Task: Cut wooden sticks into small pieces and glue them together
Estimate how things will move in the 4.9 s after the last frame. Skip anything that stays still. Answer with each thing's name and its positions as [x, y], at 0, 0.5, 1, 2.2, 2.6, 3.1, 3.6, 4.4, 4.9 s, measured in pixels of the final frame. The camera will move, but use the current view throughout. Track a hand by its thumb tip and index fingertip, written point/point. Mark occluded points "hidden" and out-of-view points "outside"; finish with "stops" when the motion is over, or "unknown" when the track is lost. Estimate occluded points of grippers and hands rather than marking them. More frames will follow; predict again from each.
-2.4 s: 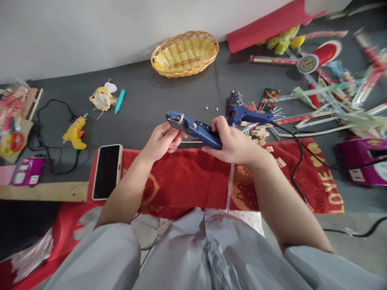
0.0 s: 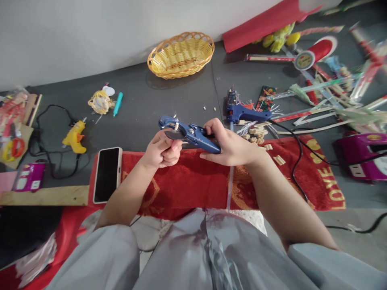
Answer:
left hand: [174, 137]/[170, 152] [176, 130]/[175, 145] [178, 126]/[175, 139] [179, 126]/[180, 134] [179, 126]/[179, 135] [178, 124]/[178, 135] [178, 122]/[176, 133] [174, 126]/[172, 140] [177, 123]/[177, 138]
right hand: [201, 157]/[208, 137] [204, 152]/[210, 134] [203, 151]/[209, 134] [202, 150]/[208, 133] [203, 149]/[208, 133] [202, 147]/[207, 134] [202, 146]/[204, 135] [199, 149]/[206, 134] [200, 149]/[205, 133]

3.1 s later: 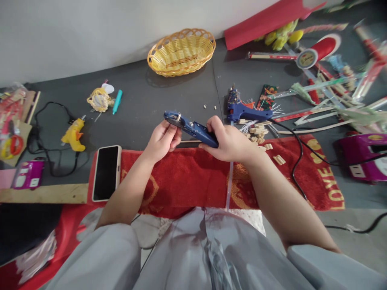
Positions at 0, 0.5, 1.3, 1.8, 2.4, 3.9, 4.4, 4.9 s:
left hand: [178, 122]/[178, 133] [177, 120]/[176, 131] [174, 124]/[172, 139] [176, 121]/[176, 136] [176, 122]/[176, 134] [176, 122]/[172, 135] stops

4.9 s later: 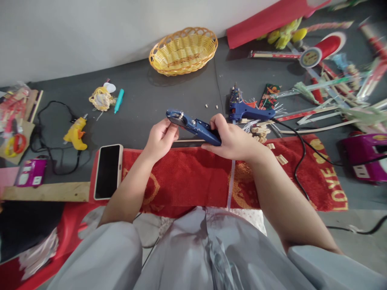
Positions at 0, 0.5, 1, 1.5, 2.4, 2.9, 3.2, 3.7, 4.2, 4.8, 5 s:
left hand: [179, 121]/[173, 136] [179, 121]/[174, 135] [177, 122]/[179, 130] [174, 123]/[176, 131] [182, 124]/[178, 137] [181, 122]/[182, 135] [180, 122]/[179, 130] [181, 123]/[180, 129] [180, 123]/[182, 129] [182, 121]/[178, 130] [180, 120]/[178, 131]

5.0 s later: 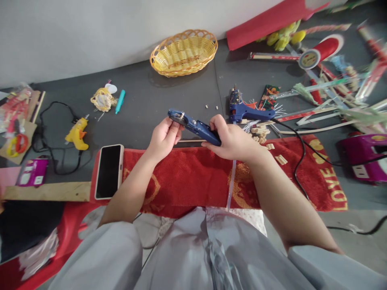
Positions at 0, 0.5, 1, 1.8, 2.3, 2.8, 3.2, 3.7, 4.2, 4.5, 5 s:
blue ratchet cutter: [195, 126] [194, 127] [193, 127] [193, 126] [203, 122] [231, 102] [246, 96] [257, 88] [269, 85] stops
short wooden stick: [181, 117] [180, 117] [179, 118] [178, 118] [173, 117] [164, 120] [162, 118] [164, 116] [161, 111] [166, 112] [176, 119]
left hand: [181, 121]/[179, 131] [177, 121]/[178, 131] [178, 121]/[176, 133] [177, 119]/[175, 131] [172, 120]/[175, 127] [164, 123]/[162, 125] [160, 121]/[159, 123] [162, 119]/[162, 121] [161, 115]/[166, 117] [165, 114]/[170, 120] [175, 123]/[178, 127]
right hand: [204, 144]/[210, 132] [203, 145]/[207, 133] [201, 148]/[211, 132] [197, 148]/[208, 133] [198, 139]/[211, 128] [220, 110]/[226, 116] [229, 104]/[238, 111] [236, 99]/[242, 108] [256, 88]/[257, 103] [255, 89]/[254, 103] [249, 89]/[252, 105]

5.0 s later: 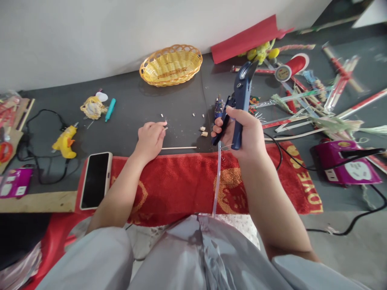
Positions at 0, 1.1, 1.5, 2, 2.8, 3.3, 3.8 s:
blue ratchet cutter: [240, 98] [245, 98] [239, 100] [222, 106] [186, 138] [193, 130] [186, 135]
short wooden stick: [164, 127] [146, 119] [149, 119] [146, 119] [153, 123] [147, 120] [136, 117]
left hand: [163, 131]/[166, 135] [145, 121]/[153, 127] [148, 122]/[153, 128] [146, 123]/[152, 126] [152, 128]/[157, 128] [146, 126]/[153, 126] [138, 117]/[141, 120]
right hand: [223, 103]/[229, 117] [230, 101]/[233, 114] [224, 104]/[229, 116] [207, 119]/[213, 124] [177, 153]/[190, 146] [183, 145]/[196, 138] [179, 154]/[195, 142]

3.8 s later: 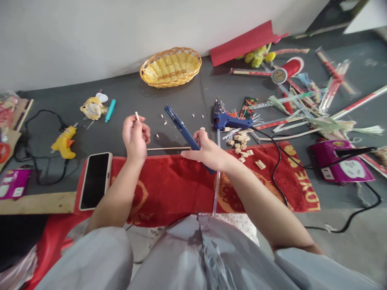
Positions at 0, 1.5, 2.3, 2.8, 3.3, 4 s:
blue ratchet cutter: [186, 135] [178, 135] stops
short wooden stick: [137, 117] [161, 123] [163, 126] stops
left hand: [139, 117]/[142, 120] [161, 128]/[165, 136] [163, 130]/[165, 137] [163, 131]/[165, 138] [163, 131]/[163, 141] [164, 130]/[166, 135]

